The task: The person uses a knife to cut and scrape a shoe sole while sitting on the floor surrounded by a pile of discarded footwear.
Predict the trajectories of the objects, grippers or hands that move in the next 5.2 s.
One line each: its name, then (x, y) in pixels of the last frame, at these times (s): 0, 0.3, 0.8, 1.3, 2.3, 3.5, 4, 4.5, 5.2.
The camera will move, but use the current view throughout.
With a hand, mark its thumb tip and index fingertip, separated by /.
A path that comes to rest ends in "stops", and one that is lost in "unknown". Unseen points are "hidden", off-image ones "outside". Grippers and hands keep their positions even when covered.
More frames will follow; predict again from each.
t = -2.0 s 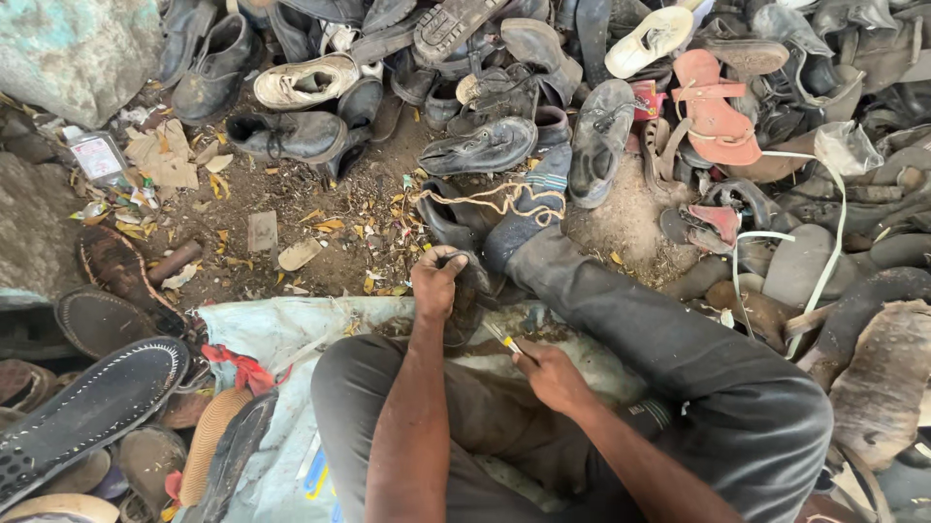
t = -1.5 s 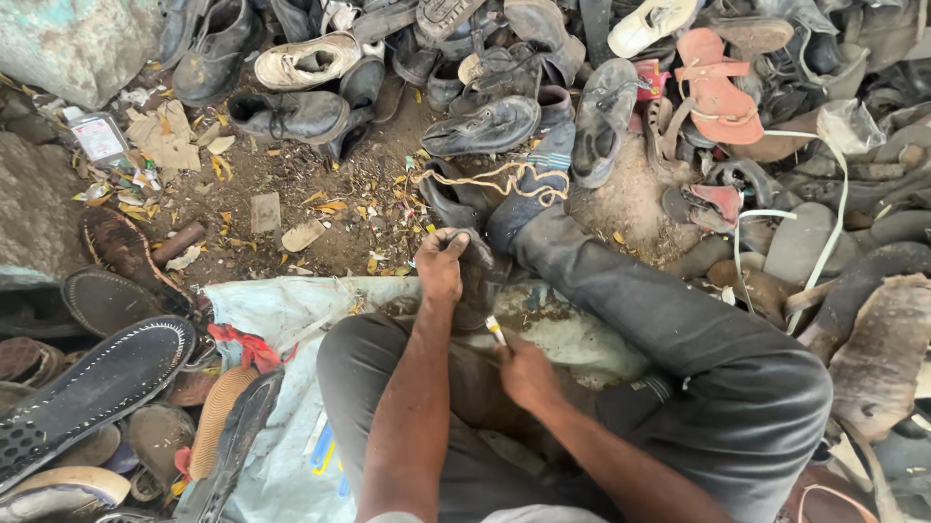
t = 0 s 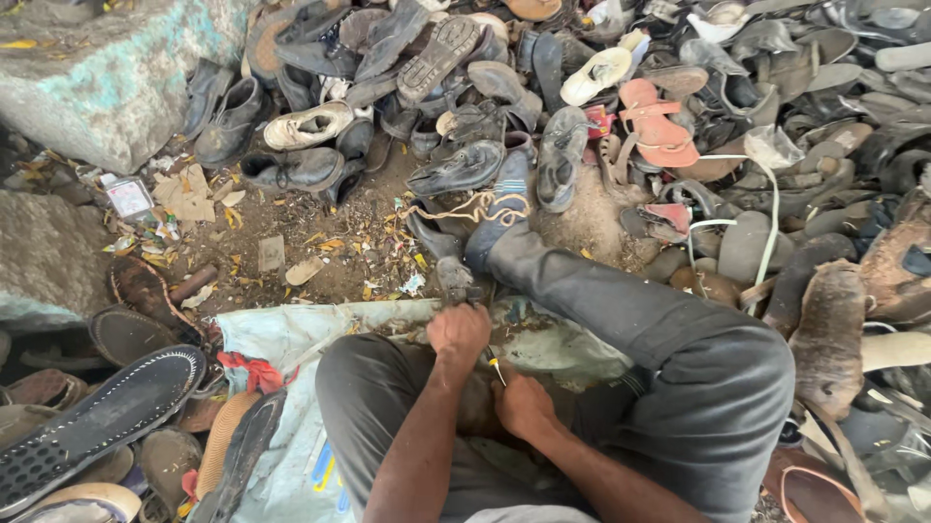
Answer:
knife with yellow band: (495, 363) (522, 336) (525, 340) (520, 361) (535, 353) (518, 369) (511, 314) (522, 340) hidden
worn brown shoe upper: (457, 280) (473, 270) (475, 283) (477, 290) (457, 323) (457, 326) (466, 344) (477, 357) (496, 349)
left hand: (477, 306)/(465, 318) (501, 285)/(495, 293) (504, 301)/(499, 304) (492, 294)/(497, 302) (472, 333)/(473, 357) (488, 326)/(454, 282) (485, 344)/(453, 302) (485, 358)/(450, 329) (495, 376)/(491, 361)
right hand: (497, 387)/(503, 365) (518, 357)/(524, 341) (527, 367)/(534, 352) (516, 379)/(529, 351) (536, 374)/(539, 349) (526, 392)/(523, 360) (524, 331)/(519, 309) (548, 356)/(525, 323) (538, 350)/(522, 328)

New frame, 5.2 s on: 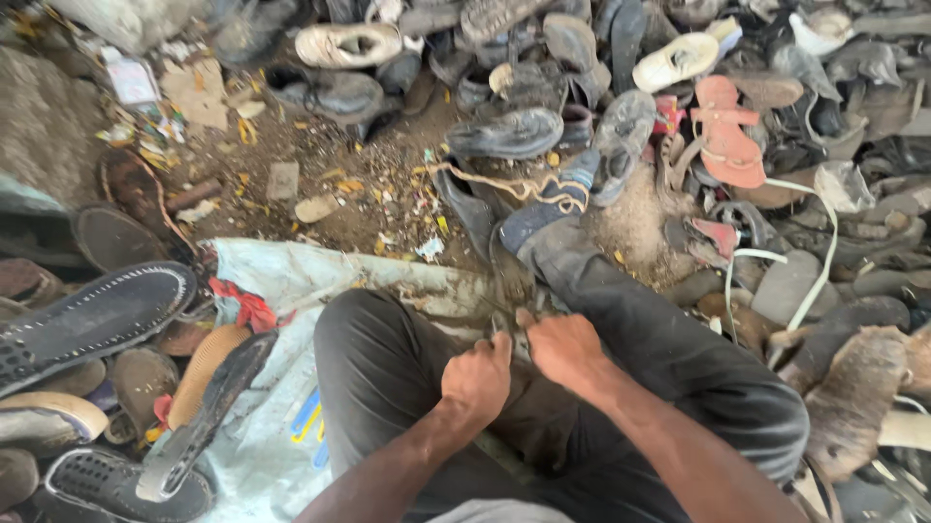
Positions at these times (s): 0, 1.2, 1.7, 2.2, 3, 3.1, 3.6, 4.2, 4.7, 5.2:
knife with yellow band: hidden (574, 353) (579, 333) (579, 340) (575, 343) (560, 341) (570, 344) (564, 340) stops
worn brown shoe upper: (503, 334) (492, 290) hidden hidden hidden hidden hidden hidden hidden hidden
worn brown shoe sole: (511, 276) (511, 276) (503, 265) (296, 255) hidden hidden hidden hidden hidden hidden
tan shoelace: (521, 187) (521, 187) (521, 187) (521, 187) (503, 194) (500, 208) (492, 218) (437, 85) (686, 274) (840, 442)
dark leather lace-up shoe: (471, 206) (471, 206) (471, 206) (471, 206) (471, 206) (471, 206) (471, 206) (471, 206) (471, 206) (480, 245)
left hand: (497, 361)/(495, 345) (529, 304)/(517, 279) (536, 279)/(505, 274) (296, 344)/(299, 311) (436, 236)/(436, 221) (448, 271)/(440, 250) (412, 204)/(375, 184) (382, 68)/(396, 81) (666, 316)/(721, 291) (454, 253)/(451, 250)
right hand: (547, 345)/(535, 319) (579, 373)/(581, 349) (578, 354)/(585, 330) (577, 359)/(588, 334) (574, 364)/(581, 343) (562, 363)/(570, 337) (570, 366)/(577, 342) (568, 361)/(573, 338) (563, 359)/(566, 340) (558, 363)/(568, 334)

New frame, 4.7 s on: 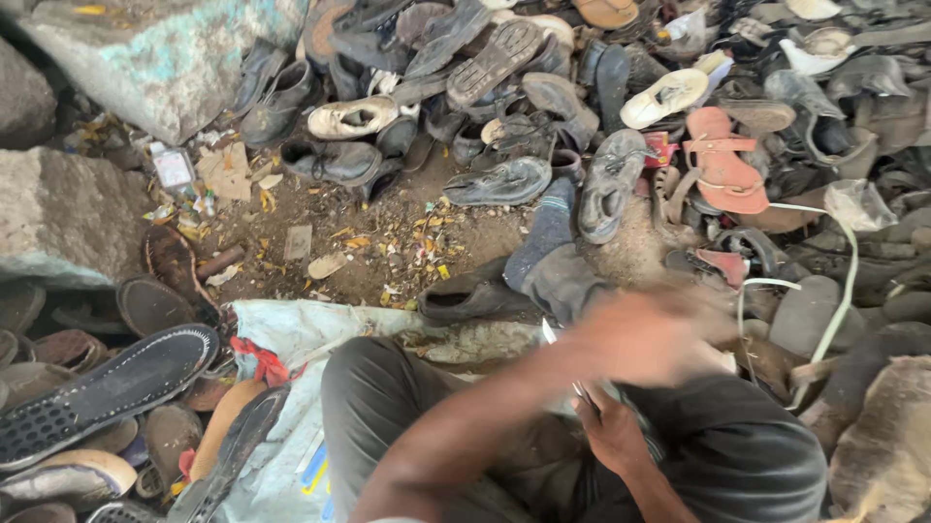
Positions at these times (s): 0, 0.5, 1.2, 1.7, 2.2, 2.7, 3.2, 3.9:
knife with yellow band: (577, 386) (570, 383) (520, 318) (519, 334) (519, 341) (508, 335) (494, 345) (507, 378)
tan shoelace: (691, 309) (887, 492) stops
dark leather lace-up shoe: (473, 295) (481, 292) (509, 284) (504, 283) (507, 283) (504, 287) (504, 291) (519, 314)
left hand: (667, 356)/(721, 327) (464, 299)/(462, 296) (495, 312)/(494, 313) (494, 321)/(493, 322) (492, 317)/(487, 316) (492, 313)/(488, 308) (497, 316)/(493, 310) (519, 327)/(518, 329)
right hand: (579, 403)/(583, 382) (570, 408)/(580, 376) (522, 337)/(526, 316) (525, 364)/(528, 327) (536, 379)/(529, 337) (509, 347)/(512, 345) (492, 359)/(493, 362) (495, 405)/(489, 402)

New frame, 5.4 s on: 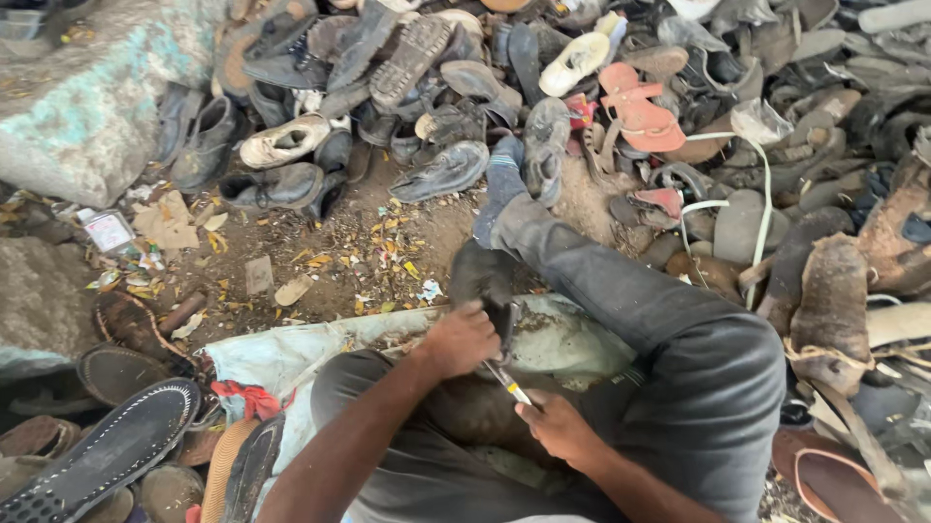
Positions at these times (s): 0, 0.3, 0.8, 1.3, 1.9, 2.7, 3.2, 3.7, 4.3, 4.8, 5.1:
knife with yellow band: (514, 388) (525, 342) (512, 348) (510, 333) (502, 305) (482, 323) (473, 357) (497, 335) (486, 371) (509, 302) (513, 333)
dark leather lace-up shoe: (482, 283) (439, 288) (434, 290) (429, 302) (429, 304) (433, 296) (453, 287) (461, 272) (464, 288) (453, 280) (452, 273)
left hand: (493, 353)/(485, 346) (522, 304)/(511, 301) (492, 270)/(488, 270) (496, 243)/(482, 251) (480, 270)/(471, 264) (464, 264)/(462, 265) (466, 296)/(437, 274) (485, 280)/(470, 296) (456, 271)/(449, 300) (441, 269)/(434, 290) (442, 268)/(434, 289)
right hand: (519, 405)/(515, 403) (530, 354)/(529, 346) (515, 361)/(513, 343) (508, 345)/(505, 344) (499, 314)/(506, 319) (485, 343)/(487, 337) (474, 367)/(474, 357) (498, 347)/(498, 335) (487, 391)/(492, 385) (506, 306)/(507, 297) (516, 346)/(515, 340)

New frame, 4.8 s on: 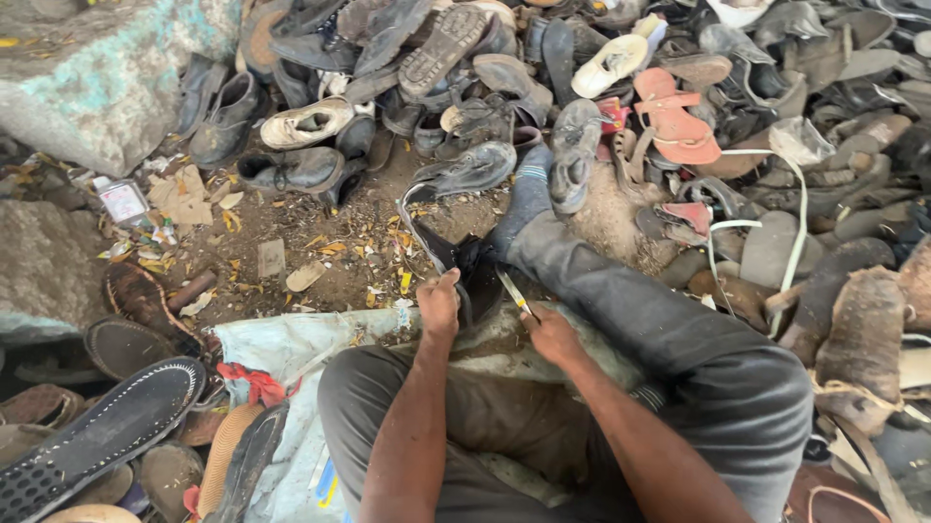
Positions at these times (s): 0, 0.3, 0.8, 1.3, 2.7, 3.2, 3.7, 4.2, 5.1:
knife with yellow band: (522, 305) (524, 337) (523, 341) (504, 353) (504, 353) (483, 349) (470, 366) (493, 325) (887, 271)
dark leather lace-up shoe: (468, 279) (468, 271) (469, 272) (471, 276) (491, 285) (483, 282) (471, 281) (454, 288) (453, 278)
left hand: (457, 266)/(448, 287) (457, 266)/(448, 286) (459, 267)/(452, 290) (458, 269)/(452, 289) (492, 281)/(486, 294) (486, 282)/(483, 289) (445, 275)/(451, 277) (421, 281)/(417, 259) (471, 265)/(463, 234)
right hand: (519, 309)/(520, 300) (527, 351)/(525, 344) (525, 353)/(524, 345) (509, 367)/(509, 358) (504, 375)/(500, 377) (468, 364)/(469, 360) (462, 381)/(466, 367) (494, 355)/(502, 337) (862, 291)/(840, 271)

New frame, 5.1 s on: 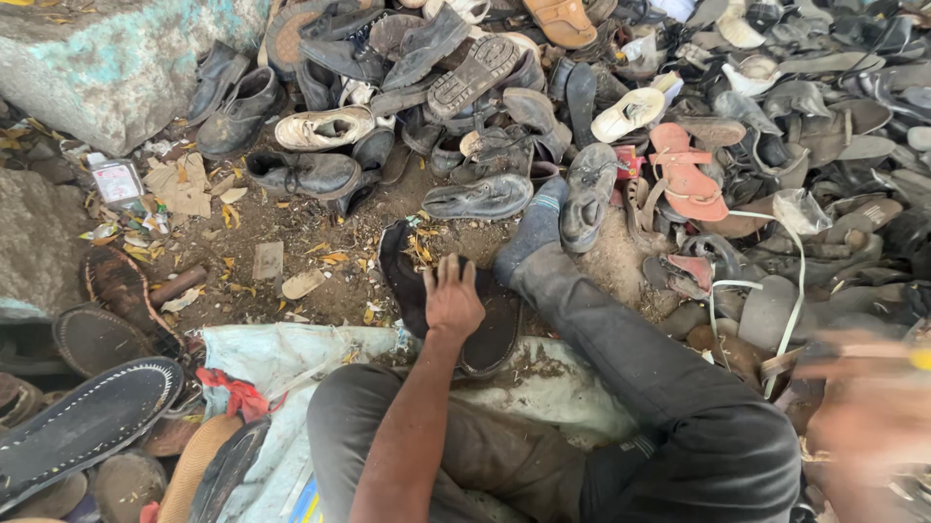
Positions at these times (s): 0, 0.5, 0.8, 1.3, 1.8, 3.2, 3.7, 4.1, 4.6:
knife with yellow band: (895, 353) (576, 339) (505, 305) (509, 320) (497, 318) (481, 353) (475, 349) (463, 350) (525, 397)
dark leather lace-up shoe: (451, 302) (449, 312) (450, 319) (450, 319) (450, 316) (420, 313) (415, 321) (408, 323) (413, 345)
dark flat insole: hidden (846, 299) (734, 312) stops
left hand: (471, 290)/(467, 259) (469, 287)/(451, 273) (473, 289)/(454, 282) (477, 290)/(461, 286) (475, 288)/(461, 285) (440, 272)/(427, 275) (427, 277)/(411, 285) (419, 294)/(404, 302) (435, 352)/(419, 358)
right hand: (869, 369)/(848, 347) (589, 364)/(586, 339) (510, 319)/(515, 313) (509, 326)/(509, 326) (499, 328)/(501, 328) (480, 363)/(485, 366) (478, 362)/(477, 361) (476, 365)/(475, 362) (535, 420)/(535, 407)

